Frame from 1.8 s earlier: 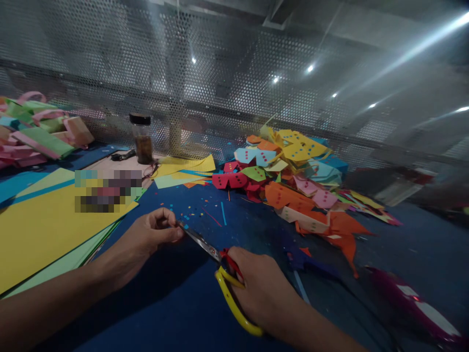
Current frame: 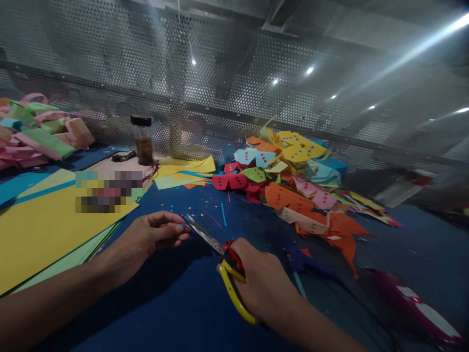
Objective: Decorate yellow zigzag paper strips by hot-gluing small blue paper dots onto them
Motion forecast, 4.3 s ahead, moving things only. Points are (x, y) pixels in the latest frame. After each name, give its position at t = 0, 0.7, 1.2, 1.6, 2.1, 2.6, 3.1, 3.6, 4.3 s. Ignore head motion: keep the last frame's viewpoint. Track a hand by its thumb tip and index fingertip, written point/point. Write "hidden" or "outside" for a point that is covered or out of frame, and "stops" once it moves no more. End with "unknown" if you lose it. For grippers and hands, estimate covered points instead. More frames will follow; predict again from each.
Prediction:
red and yellow handled scissors: (225, 257) (223, 259) (222, 262) (223, 262) (224, 259) (235, 238) (235, 212) stops
left hand: (188, 225)/(183, 223) (185, 225)/(182, 225) (187, 229)/(182, 230) (187, 230)/(181, 232) (188, 227)/(183, 231) (184, 222)/(181, 222) (167, 204)/(167, 206) (165, 202)/(167, 206) (164, 202)/(166, 208)
right hand: (227, 269)/(232, 267) (230, 270)/(231, 266) (229, 275)/(232, 276) (230, 274)/(232, 275) (232, 269)/(233, 270) (239, 242)/(246, 243) (238, 215)/(240, 206) (216, 197)/(220, 194) (171, 177)/(170, 170)

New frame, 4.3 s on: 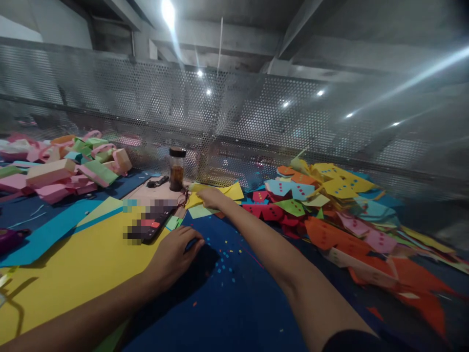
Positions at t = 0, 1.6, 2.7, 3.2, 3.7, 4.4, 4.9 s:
yellow paper triangle: (204, 196) outside outside outside outside outside outside
left hand: (204, 240)/(204, 246) outside outside outside unknown
right hand: (198, 205)/(197, 198) outside outside outside outside outside outside

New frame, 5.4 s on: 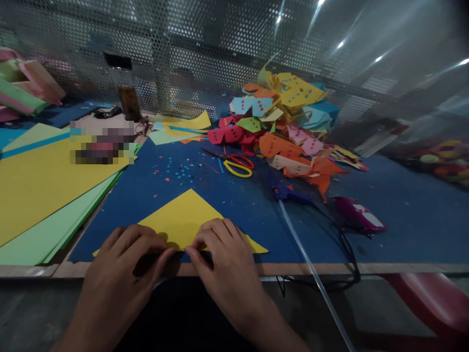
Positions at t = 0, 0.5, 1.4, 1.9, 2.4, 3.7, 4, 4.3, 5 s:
left hand: (171, 248)/(169, 248) (170, 244)/(167, 248) (164, 252)/(155, 244) (152, 251)/(147, 245) (136, 247)/(130, 244) (109, 238)/(121, 232) (110, 246)/(129, 233) (168, 276)/(187, 257) (158, 281)/(184, 261)
right hand: (190, 245)/(194, 250) (201, 246)/(203, 248) (243, 244)/(242, 250) (246, 244)/(248, 249) (248, 242)/(252, 248) (261, 239)/(251, 240) (262, 240)/(251, 241) (263, 239)/(251, 241) (199, 283)/(189, 260)

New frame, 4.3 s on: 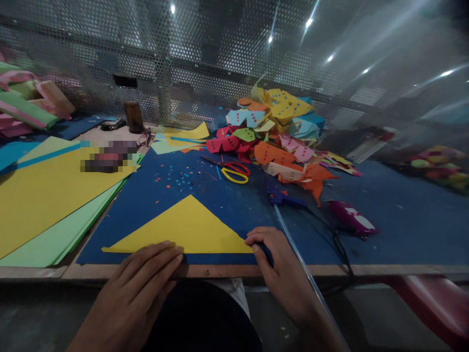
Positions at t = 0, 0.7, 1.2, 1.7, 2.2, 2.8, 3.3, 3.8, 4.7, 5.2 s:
left hand: (168, 277)/(187, 258) (159, 283)/(184, 263) (158, 286)/(174, 262) unknown
right hand: (258, 242)/(247, 243) (199, 284)/(188, 261) (242, 277)/(227, 261) (244, 276)/(231, 261) (230, 254)/(226, 256) (220, 249)/(219, 250) (209, 250)/(210, 251) (210, 241)/(216, 246) (217, 240)/(220, 245) (231, 240)/(235, 247)

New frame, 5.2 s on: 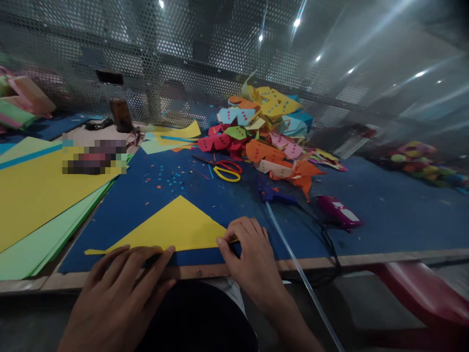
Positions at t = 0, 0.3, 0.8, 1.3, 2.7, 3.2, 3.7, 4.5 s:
left hand: (166, 276)/(173, 248) (165, 278)/(172, 248) (166, 281)/(173, 249) (161, 279)/(174, 249) (136, 293)/(146, 257) unknown
right hand: (224, 238)/(227, 245) (229, 238)/(231, 243) (241, 237)/(237, 234) (229, 255)/(211, 241) (191, 265)/(181, 248) (190, 266)/(180, 250) (187, 255)/(179, 249) (184, 247)/(182, 248)

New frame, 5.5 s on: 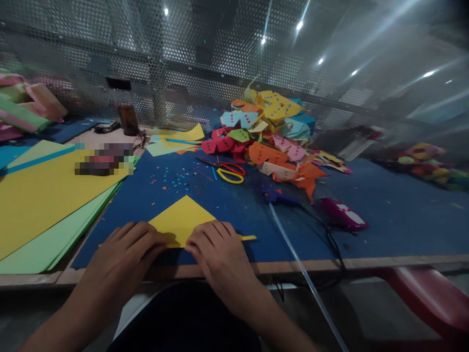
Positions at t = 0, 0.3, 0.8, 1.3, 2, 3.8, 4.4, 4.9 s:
left hand: (158, 244)/(162, 245) (159, 242)/(159, 249) (160, 246)/(158, 247) (156, 245)/(151, 245) (137, 248)/(134, 242) (148, 283)/(158, 245) (165, 279)/(179, 248) (161, 278)/(180, 250)
right hand: (187, 245)/(187, 244) (189, 244)/(189, 245) (194, 242)/(198, 245) (211, 240)/(214, 244) (225, 237)/(226, 241) (244, 241)/(233, 239) (246, 241)/(234, 237) (205, 266)/(190, 247)

